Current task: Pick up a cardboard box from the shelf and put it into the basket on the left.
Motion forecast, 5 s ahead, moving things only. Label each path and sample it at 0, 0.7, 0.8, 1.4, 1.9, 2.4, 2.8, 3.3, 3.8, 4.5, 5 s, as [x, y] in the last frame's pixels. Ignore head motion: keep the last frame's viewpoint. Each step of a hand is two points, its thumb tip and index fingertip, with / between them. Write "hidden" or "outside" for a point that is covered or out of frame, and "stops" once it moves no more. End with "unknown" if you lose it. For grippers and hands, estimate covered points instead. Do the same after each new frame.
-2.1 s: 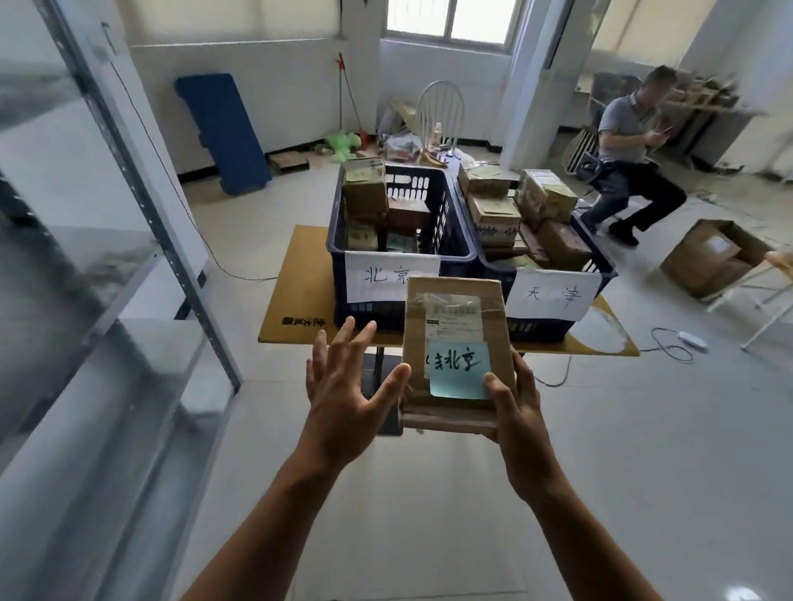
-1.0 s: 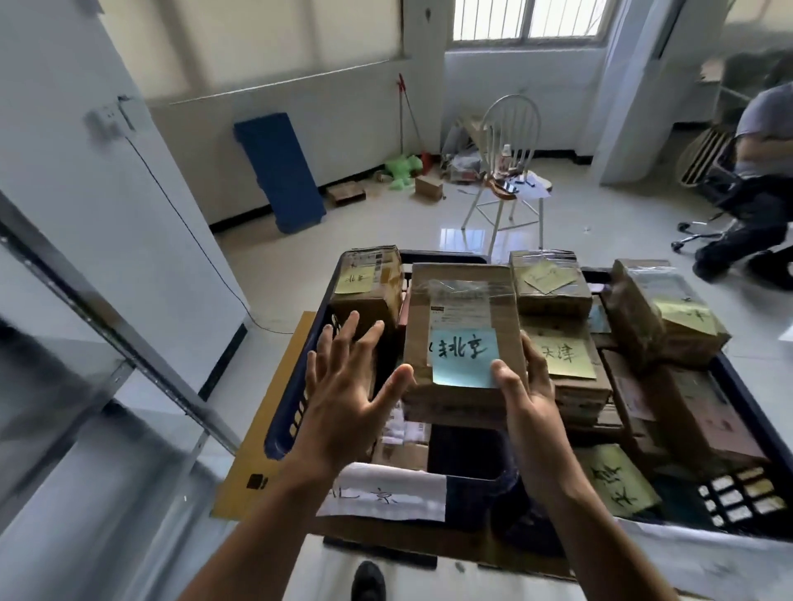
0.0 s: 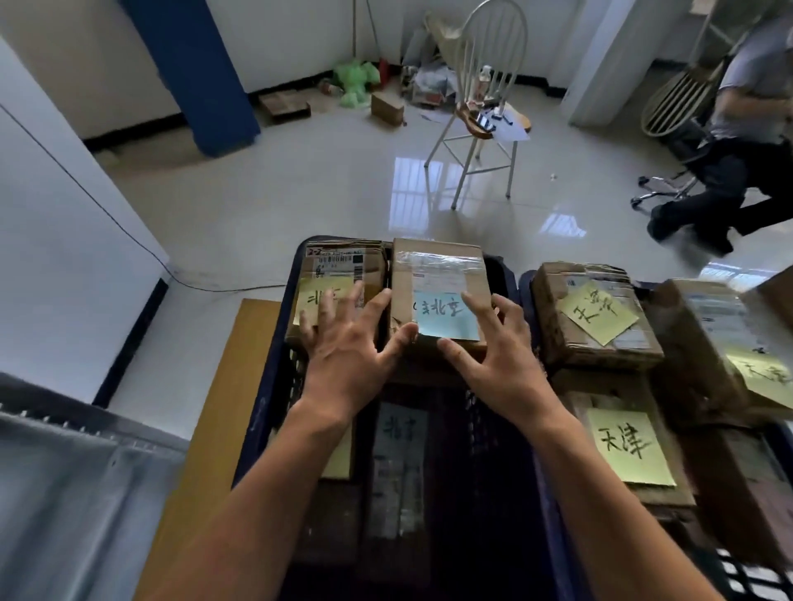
taped cardboard box with blue note: [439, 295] [438, 318] stops
left hand: [410, 324]/[387, 284] outside outside unknown
right hand: [444, 343]/[462, 291] outside/[154, 556] outside unknown

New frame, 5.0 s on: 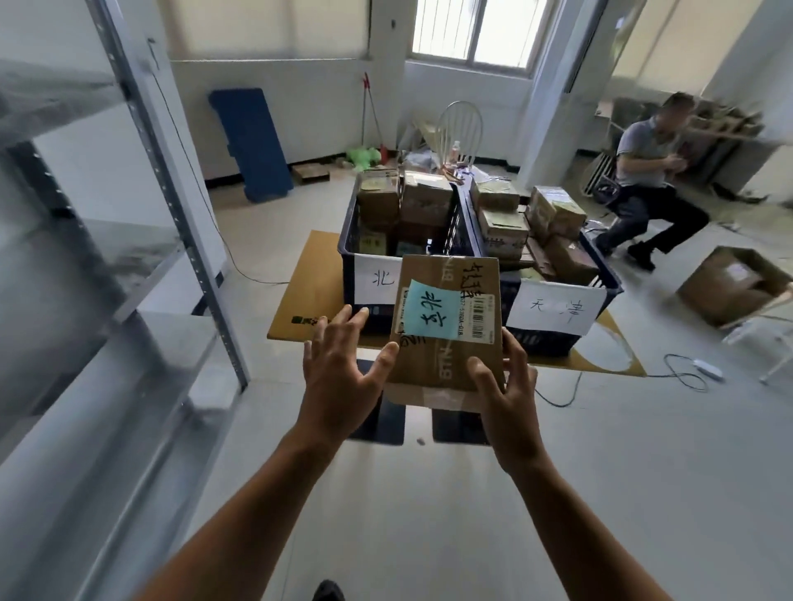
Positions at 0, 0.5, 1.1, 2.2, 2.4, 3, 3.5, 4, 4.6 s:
cardboard box with blue note and black handwriting: [447, 328] [446, 238] [439, 210] [431, 240] [430, 240] [438, 240] stops
left hand: [393, 344]/[367, 307] [393, 253]/[377, 234] [420, 207]/[403, 200] [419, 240]/[412, 231] [418, 238]/[408, 228] [386, 232]/[365, 216] [301, 294]/[253, 283] outside unknown
right hand: [473, 360]/[493, 325] [464, 253]/[487, 231] [459, 213]/[468, 206] [436, 239]/[447, 229] [434, 239]/[444, 227] [402, 229]/[398, 213] [329, 271]/[302, 258] outside unknown

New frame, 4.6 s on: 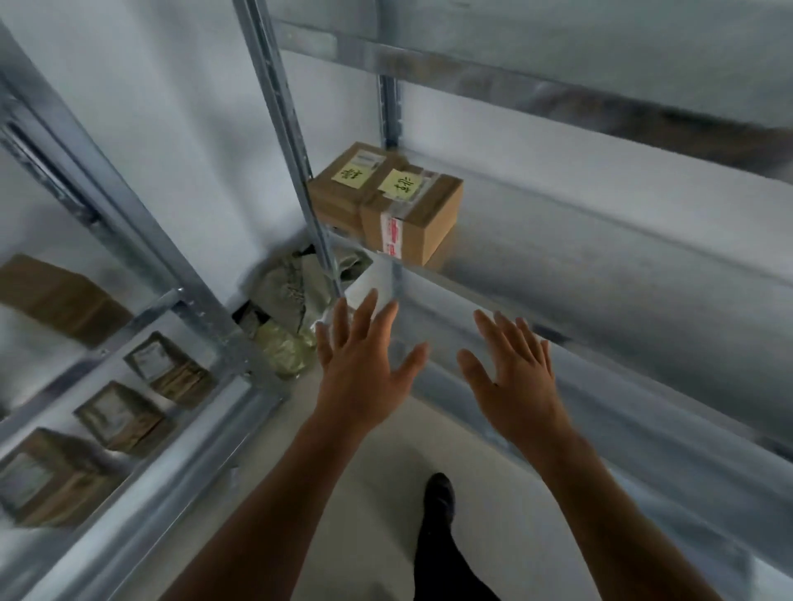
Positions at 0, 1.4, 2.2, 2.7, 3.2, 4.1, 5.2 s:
cardboard box with yellow note and red-white tape: [413, 211] [425, 202] [543, 272] outside hidden hidden hidden
left hand: [425, 345]/[392, 300] [414, 215]/[417, 210] [502, 275]/[525, 235] outside unknown
right hand: [469, 352]/[479, 307] [431, 212]/[458, 207] [533, 308]/[595, 317] unknown

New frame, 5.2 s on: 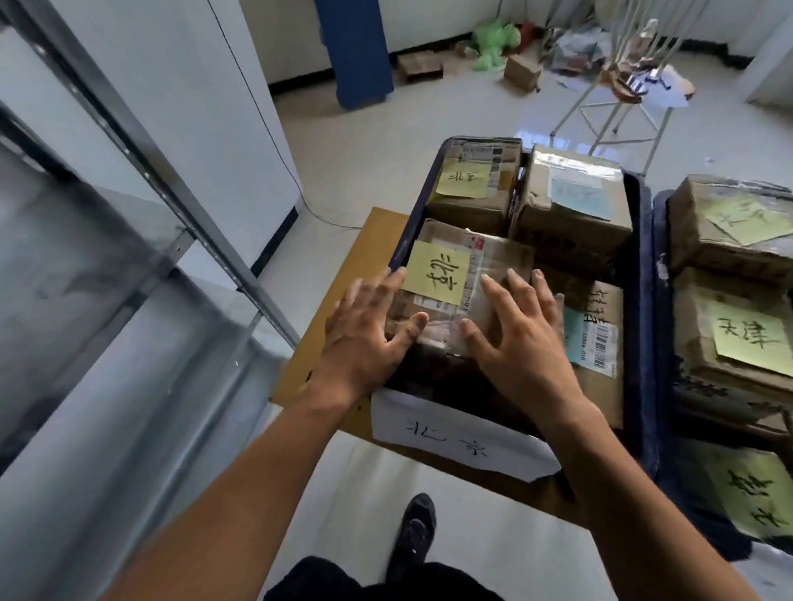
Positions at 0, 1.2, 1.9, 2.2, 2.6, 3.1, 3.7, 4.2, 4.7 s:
right hand: [461, 320]/[486, 269] outside unknown

